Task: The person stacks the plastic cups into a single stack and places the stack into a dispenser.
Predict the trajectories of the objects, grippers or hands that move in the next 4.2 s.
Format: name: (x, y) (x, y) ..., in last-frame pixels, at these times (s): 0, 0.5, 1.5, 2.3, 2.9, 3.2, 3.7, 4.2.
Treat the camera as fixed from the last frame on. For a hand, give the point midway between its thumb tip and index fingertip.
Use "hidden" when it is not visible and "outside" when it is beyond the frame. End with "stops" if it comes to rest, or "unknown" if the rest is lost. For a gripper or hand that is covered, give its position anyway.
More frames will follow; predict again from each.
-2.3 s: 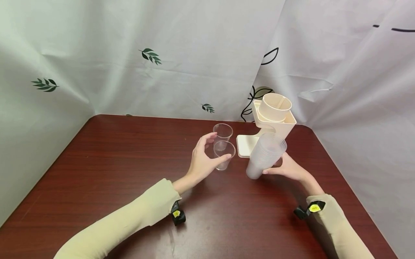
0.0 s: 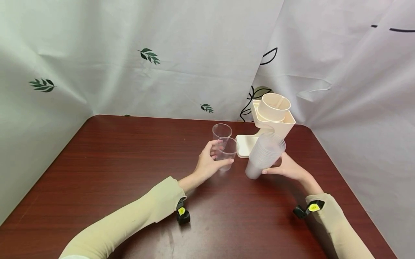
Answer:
clear plastic cup: (226, 153) (233, 147) (243, 133) (255, 120) (265, 118) (271, 122) (273, 127) (273, 130)
left hand: (225, 151) (232, 144) (240, 129) (252, 115) (265, 113) (270, 116) (273, 121) (274, 125)

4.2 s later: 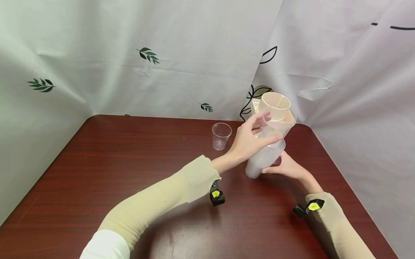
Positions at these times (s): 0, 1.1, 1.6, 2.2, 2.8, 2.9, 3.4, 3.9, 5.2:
clear plastic cup: (272, 129) (271, 146) (270, 148) (270, 149) hidden hidden hidden hidden hidden
left hand: (274, 124) (270, 137) (270, 139) (269, 137) (258, 130) (254, 128) (234, 119) (222, 118) (218, 131)

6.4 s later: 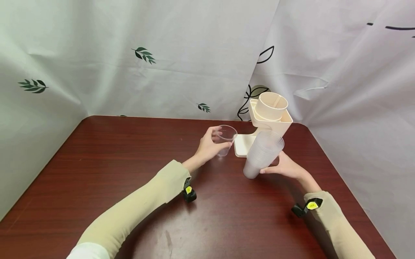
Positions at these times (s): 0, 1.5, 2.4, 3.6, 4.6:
clear plastic cup: (225, 140) (243, 125) (254, 116) (269, 125) (270, 144)
left hand: (224, 135) (241, 120) (252, 111) (266, 120) (267, 134)

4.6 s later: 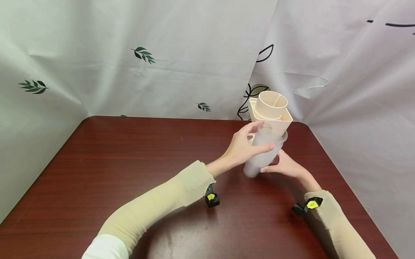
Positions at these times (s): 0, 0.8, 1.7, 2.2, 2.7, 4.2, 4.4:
stack of clear plastic cups: (263, 155) (263, 154) (264, 152) (264, 152) (264, 151) (283, 102) (284, 91)
left hand: (267, 133) (266, 135) (259, 153) (252, 159) (251, 157) (265, 112) (268, 102)
right hand: (258, 160) (258, 159) (259, 159) (262, 156) (263, 155) (283, 110) (285, 101)

